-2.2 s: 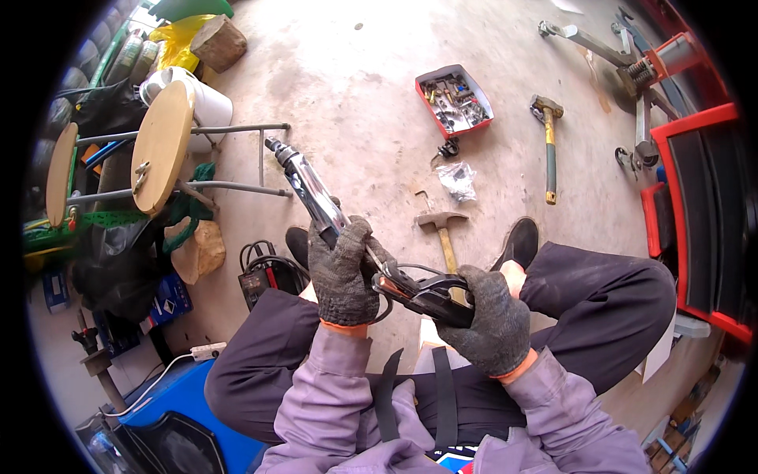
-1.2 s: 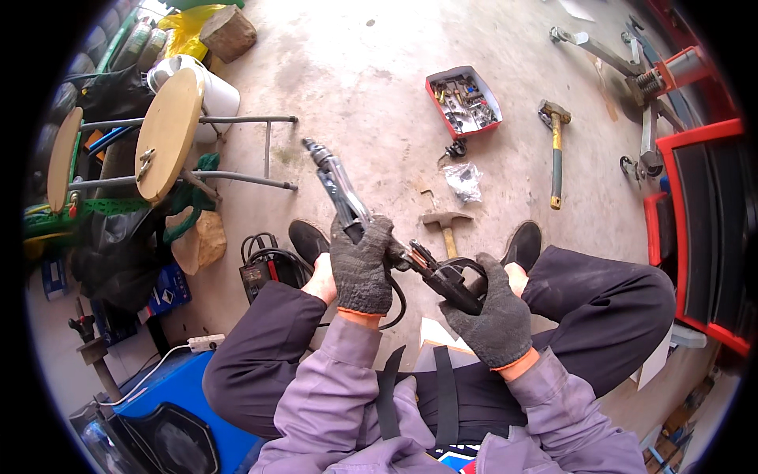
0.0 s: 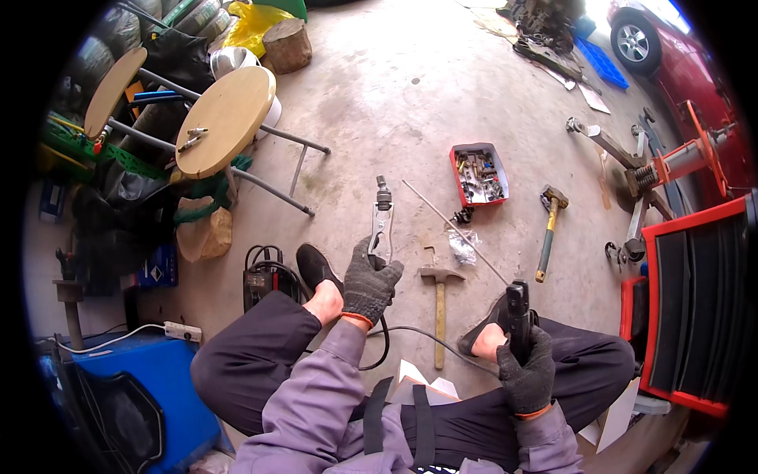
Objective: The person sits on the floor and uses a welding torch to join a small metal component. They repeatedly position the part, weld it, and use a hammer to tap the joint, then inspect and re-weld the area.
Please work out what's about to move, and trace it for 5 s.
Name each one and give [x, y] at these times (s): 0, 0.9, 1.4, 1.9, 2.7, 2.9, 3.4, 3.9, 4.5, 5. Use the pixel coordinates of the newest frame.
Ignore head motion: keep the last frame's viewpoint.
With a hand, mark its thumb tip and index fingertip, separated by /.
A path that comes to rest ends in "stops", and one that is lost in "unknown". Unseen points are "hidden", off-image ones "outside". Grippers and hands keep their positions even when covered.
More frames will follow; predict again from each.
silver welding ground clamp: [381, 230] [380, 232] [376, 230] [380, 231] [364, 242] [370, 229] [383, 227] [384, 240] [387, 226] [392, 221]
black electrode holder with welding rod: [519, 318] [507, 318] [508, 315] [512, 315] [496, 325] [530, 309] [512, 317] [509, 316] [522, 313] [539, 333]
metal swivel socket joint: [383, 193] [382, 196] [377, 195] [384, 195] [373, 200] [370, 201] [385, 190] [388, 190] [392, 191] [395, 177]
left hand: [399, 265]/[377, 240] [395, 267]/[371, 244] [394, 264]/[373, 243] [395, 266]/[372, 243] [383, 254]/[382, 254] [391, 250]/[383, 253] [403, 257]/[380, 237] [408, 262]/[388, 241] [406, 259]/[385, 238] [410, 263]/[391, 231]
right hand: [503, 348]/[520, 332] [495, 347]/[512, 332] [496, 346]/[514, 329] [500, 346]/[518, 328] [490, 353]/[506, 336] [505, 345]/[524, 330] [495, 346]/[515, 333] [496, 344]/[514, 329] [503, 344]/[521, 325] [513, 362]/[527, 350]

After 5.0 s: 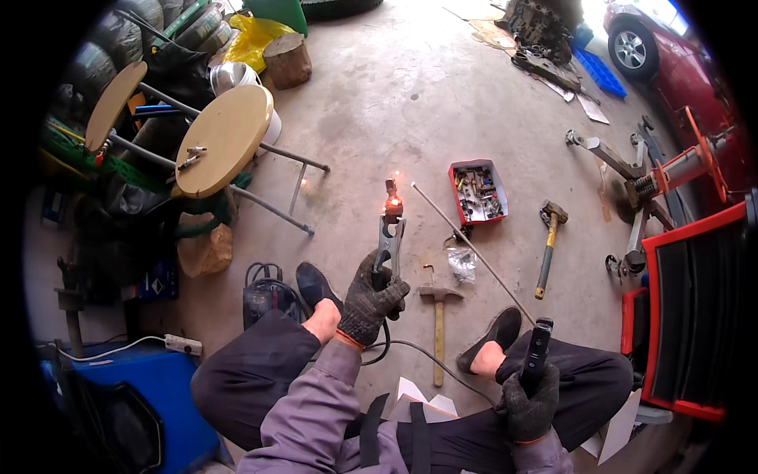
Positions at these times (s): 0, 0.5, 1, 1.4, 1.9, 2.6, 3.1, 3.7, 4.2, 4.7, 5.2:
silver welding ground clamp: [390, 243] [383, 259] [393, 248] [447, 347] [453, 369] [445, 371] [444, 365] [448, 344] [461, 342] [477, 357] [481, 358]
black electrode holder with welding rod: [537, 353] [520, 357] [556, 342] [552, 313] [541, 312] [538, 315] [535, 316] [530, 314] [528, 316] [522, 319] [519, 317]
metal swivel socket joint: [392, 199] [387, 207] [396, 203] [478, 301] [495, 326] [476, 332] [477, 319] [475, 299] [503, 309] [529, 342] [530, 341]
left hand: [407, 286]/[389, 252] [399, 282]/[388, 264] [409, 293]/[393, 259] [447, 400]/[448, 350] [443, 415]/[451, 369] [426, 410]/[452, 379] [426, 391]/[456, 378] [453, 385]/[450, 356] [462, 374]/[453, 335] [440, 377]/[464, 336] [436, 382]/[471, 346]
right hand: [510, 382]/[524, 370] [500, 385]/[516, 371] [523, 372]/[532, 357] [515, 341]/[512, 339] [491, 345]/[491, 327] [482, 352]/[493, 333] [485, 353]/[493, 333] [487, 342]/[493, 327] [484, 341]/[489, 329] [514, 340]/[497, 360] [512, 337]/[489, 336]

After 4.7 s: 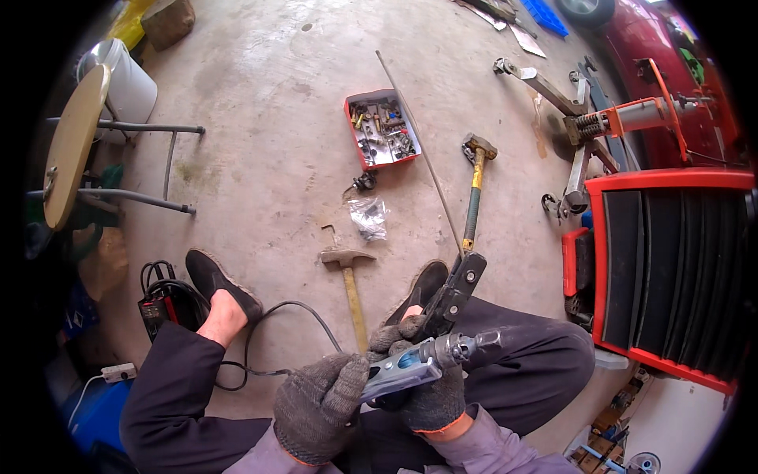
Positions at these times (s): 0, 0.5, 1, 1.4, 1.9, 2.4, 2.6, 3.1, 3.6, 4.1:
silver welding ground clamp: [393, 374] [398, 374] [382, 368] [389, 365] [387, 366] [387, 367] [381, 362] [361, 346] [218, 256] [233, 255]
black electrode holder with welding rod: [450, 302] [445, 300] [454, 285] [452, 286] [451, 289] [452, 291] [450, 285] [449, 309] [452, 381] [438, 371]
metal swivel socket joint: [462, 347] [464, 346] [441, 318] [443, 321] [445, 327] [447, 327] [433, 315] [404, 292] [206, 196] [224, 193]
left hand: [352, 398]/[368, 357] [348, 404]/[380, 369] [381, 404]/[370, 357] [379, 407]/[367, 358] [390, 404]/[365, 352] [389, 402]/[366, 353] [380, 399]/[363, 346] [355, 385]/[348, 337] [244, 290]/[216, 269] [257, 289]/[226, 265]
right hand: [443, 328]/[423, 363] [440, 327]/[408, 332] [404, 342]/[404, 317] [410, 344]/[401, 326] [405, 341]/[400, 325] [395, 346]/[397, 328] [392, 347]/[398, 326] [394, 344]/[399, 329] [421, 411]/[421, 383] [418, 400]/[421, 379]

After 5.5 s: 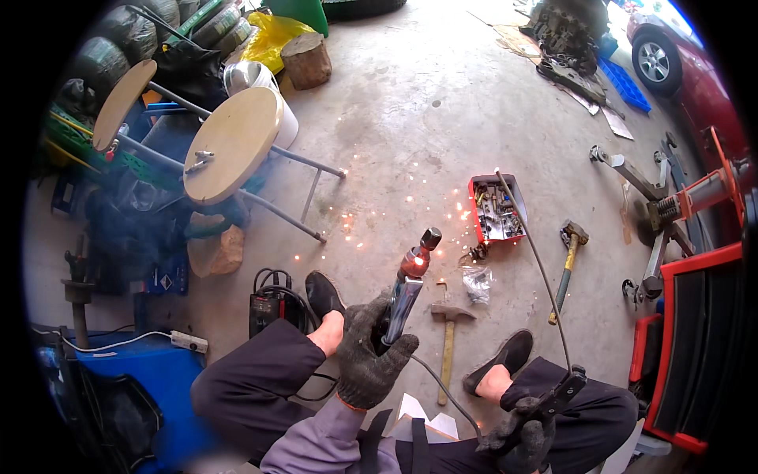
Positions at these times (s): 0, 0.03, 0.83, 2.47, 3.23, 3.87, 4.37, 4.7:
silver welding ground clamp: [400, 307] [400, 308] [366, 285] [361, 307] [383, 302] [468, 375] stops
black electrode holder with welding rod: [547, 405] [547, 405] [522, 412] hidden [555, 393] [543, 381] [538, 385] [536, 381]
metal swivel socket joint: [420, 254] [420, 253] [370, 228] hidden [408, 253] [509, 343] [507, 349] [505, 342]
left hand: [416, 340]/[388, 300] [416, 341]/[388, 301] [390, 315]/[355, 288] [377, 314]/[343, 292] [399, 334]/[367, 303] [466, 419]/[440, 372] [461, 414]/[453, 376] [461, 411]/[445, 371]
right hand: [530, 421]/[523, 405] [530, 421]/[523, 405] [492, 434]/[501, 416] unknown

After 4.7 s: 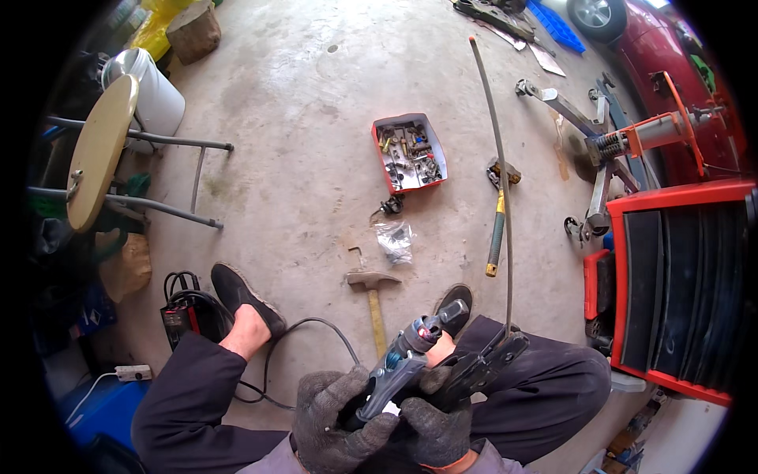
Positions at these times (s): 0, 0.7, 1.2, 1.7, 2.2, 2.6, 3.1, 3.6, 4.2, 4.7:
silver welding ground clamp: [388, 379] [422, 403] [415, 404] [356, 360] [306, 357] [311, 337] [309, 321] [308, 310] [308, 320] [321, 314]
black electrode holder with welding rod: [481, 369] [552, 349] [549, 341] [504, 343] [414, 339] [362, 316] [367, 300] [330, 262] [351, 263] [351, 263]
metal swivel socket joint: [431, 327] [472, 381] [472, 380] [380, 305] [292, 288] [311, 279] [317, 266] [304, 260] [301, 270] [317, 261]
left hand: [394, 419]/[359, 379] [394, 447]/[392, 407] [395, 441]/[396, 405] [329, 389]/[361, 364] [303, 389]/[339, 358] [320, 381]/[316, 347] [316, 353]/[302, 323] [320, 338]/[312, 316] [321, 349]/[314, 328] [331, 340]/[325, 321]
right hand: [400, 406]/[417, 380] [493, 361]/[490, 347] [498, 364]/[494, 344] [475, 352]/[465, 349] [399, 345]/[391, 347] [357, 315]/[348, 327] [364, 278]/[355, 296] [329, 281]/[350, 274] [387, 237]/[391, 232] [360, 245]/[361, 243]

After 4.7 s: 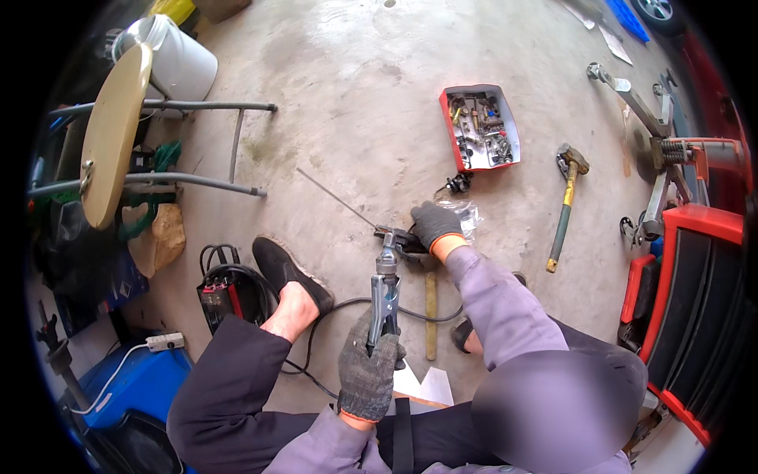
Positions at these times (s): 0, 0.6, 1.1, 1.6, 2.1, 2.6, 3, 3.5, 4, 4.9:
silver welding ground clamp: [384, 308] [382, 308] [378, 308] [397, 310] [428, 345] [445, 363] [448, 340] [445, 327] [418, 313] [384, 305]
metal swivel socket joint: [387, 255] [383, 257] [377, 257] [403, 254] [458, 267] [497, 293] [573, 206] stops
sledgehammer with yellow and green handle: [566, 203] [566, 203] [566, 203] [566, 203] [566, 203] [566, 203] [566, 203] [566, 203] [566, 203] [550, 289]
left hand: [394, 338]/[387, 315] [392, 337]/[387, 323] [389, 335]/[386, 324] [406, 342]/[400, 319] [445, 382]/[430, 348] [443, 378]/[430, 367] [452, 374]/[447, 341] [455, 359]/[452, 334] [423, 340]/[405, 316] [399, 327]/[382, 306]
right hand: [419, 221]/[419, 218] [414, 222]/[412, 219] [427, 222]/[425, 220] [475, 187]/[475, 178] [494, 277]/[476, 276] [558, 323]/[541, 308] [566, 260]/[573, 249] [472, 315]/[471, 292] [609, 255]/[604, 254] [527, 320]/[530, 323]

